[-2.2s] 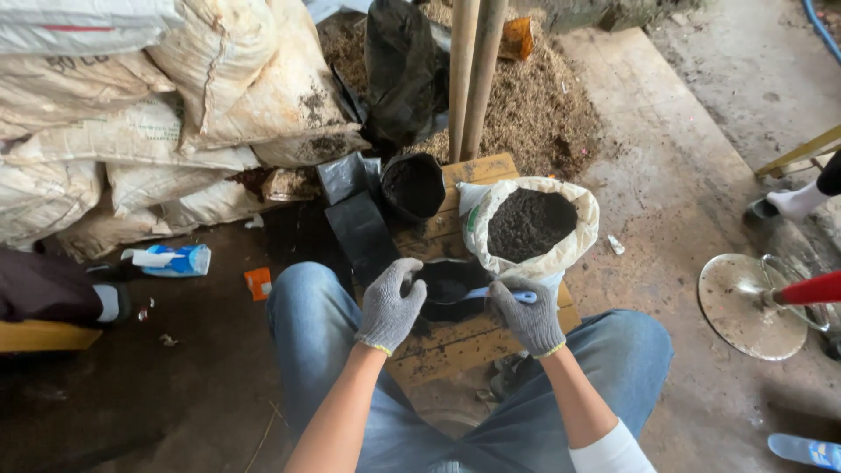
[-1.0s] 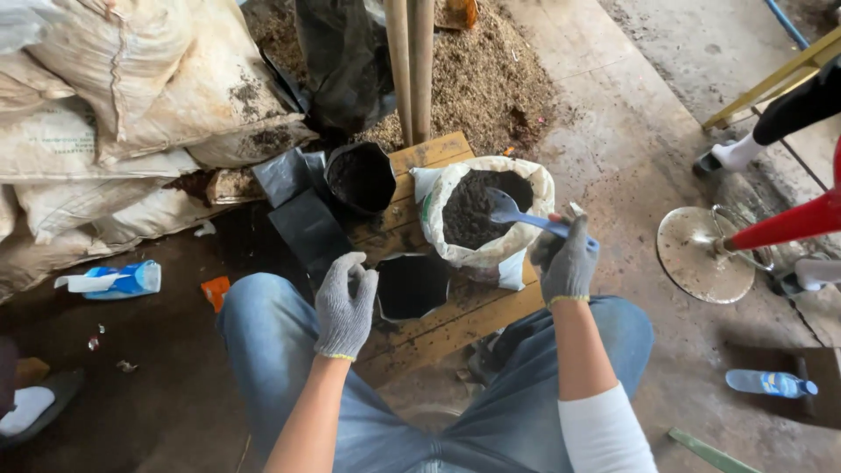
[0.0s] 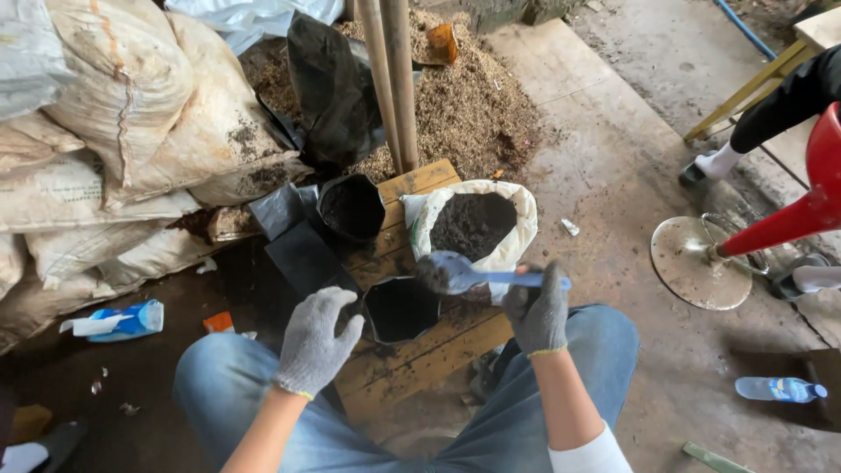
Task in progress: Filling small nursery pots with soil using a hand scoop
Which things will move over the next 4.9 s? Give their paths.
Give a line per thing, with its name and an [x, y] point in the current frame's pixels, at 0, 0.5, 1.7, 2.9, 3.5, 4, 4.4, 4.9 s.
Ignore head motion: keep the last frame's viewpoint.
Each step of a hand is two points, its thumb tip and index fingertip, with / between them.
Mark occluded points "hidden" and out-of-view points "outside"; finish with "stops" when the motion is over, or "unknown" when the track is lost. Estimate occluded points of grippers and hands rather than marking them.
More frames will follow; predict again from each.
blue plastic hand scoop: [489, 277] [452, 285] [429, 308] [430, 302] [438, 290] [435, 292] [433, 295] [460, 284]
left hand: [356, 319]/[350, 295] [378, 313]/[358, 284] [366, 312]/[368, 287] [378, 304]/[370, 278] [373, 300]/[366, 276] [350, 311]/[357, 287] [378, 332]/[385, 296] [380, 311]/[374, 300]
right hand: [561, 262]/[523, 272] [520, 254]/[481, 274] [425, 309]/[419, 306] [430, 286]/[432, 307] [437, 273]/[436, 297] [435, 279]/[433, 288] [436, 279]/[434, 300] [479, 257]/[475, 276]

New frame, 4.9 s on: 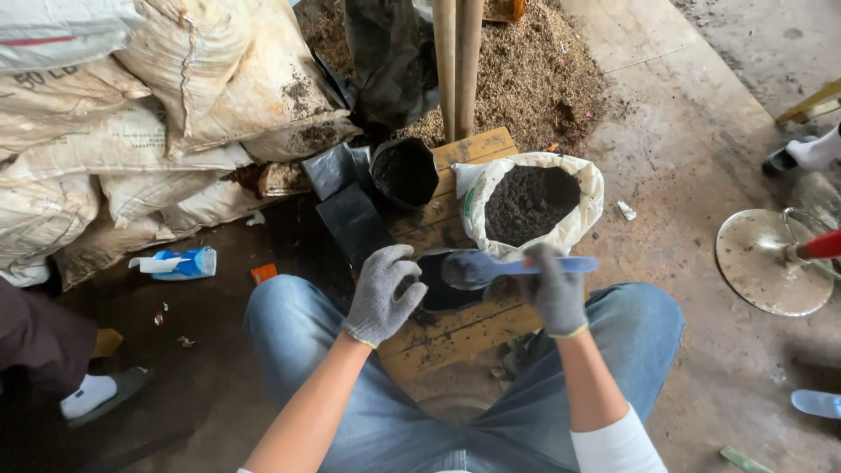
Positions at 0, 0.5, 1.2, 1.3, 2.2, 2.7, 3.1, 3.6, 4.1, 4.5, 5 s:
blue plastic hand scoop: [513, 267] [597, 212] [588, 217] [600, 208] [591, 213] [590, 199] [575, 211] [577, 211] [589, 215] [590, 217] [576, 219]
left hand: [426, 285]/[421, 273] [428, 267]/[427, 258] [422, 257]/[421, 254] [420, 256]/[419, 253] [418, 256]/[418, 252] [415, 253]/[416, 250] stops
right hand: [537, 240]/[530, 260] [636, 197]/[594, 212] [613, 209]/[584, 216] [618, 210]/[591, 211] [587, 208]/[575, 206] [608, 193]/[581, 188] [596, 201]/[568, 199] [597, 217]/[566, 218] [615, 202]/[576, 209] [629, 202]/[584, 207] [605, 218]/[570, 218]

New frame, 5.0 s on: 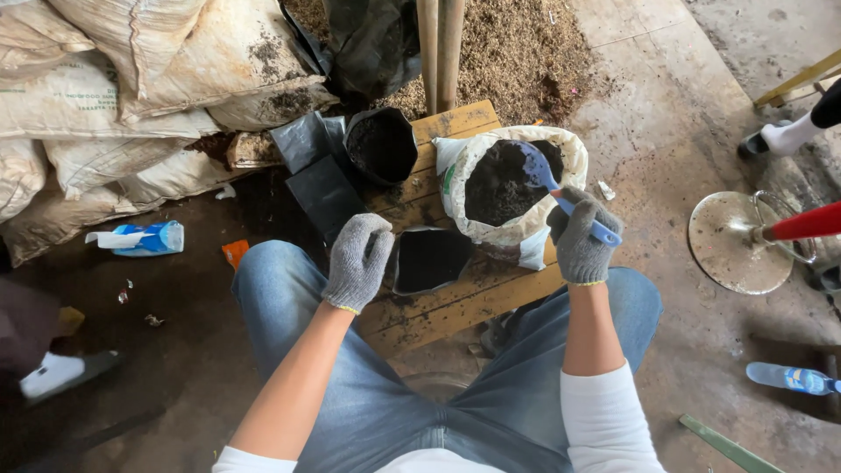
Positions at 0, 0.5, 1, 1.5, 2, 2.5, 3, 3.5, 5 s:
blue plastic hand scoop: [561, 198] [568, 197] [584, 196] [575, 195] [567, 197] [557, 205] [534, 214] [524, 214] [563, 201]
right hand: [591, 197]/[555, 197] [599, 193]/[562, 192] [607, 188]/[575, 190] [619, 184]/[571, 190] [625, 201]/[567, 199] [602, 217]/[552, 206] [574, 217]/[527, 214] [572, 197]/[526, 215] [630, 194]/[572, 200]

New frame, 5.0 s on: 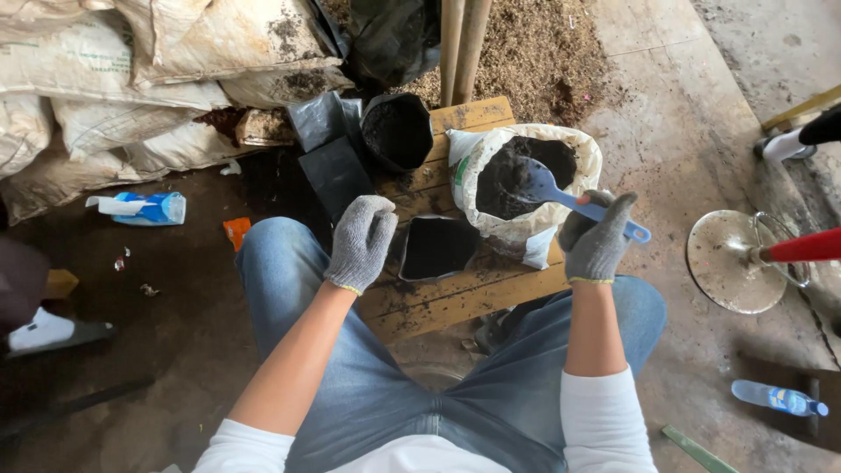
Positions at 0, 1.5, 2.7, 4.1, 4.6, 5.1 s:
blue plastic hand scoop: [572, 201] [466, 250] [571, 198] [573, 200] [538, 206] [502, 228]
left hand: [394, 214]/[395, 206] [391, 218]/[393, 210] [390, 216]/[390, 208] [389, 217]/[390, 211] [406, 229]/[402, 219] [417, 238]/[412, 221]
right hand: [639, 199]/[581, 201] [486, 250]/[464, 251] [626, 202]/[585, 200] [628, 196]/[583, 199] [597, 195]/[556, 205] [534, 208]/[516, 226]

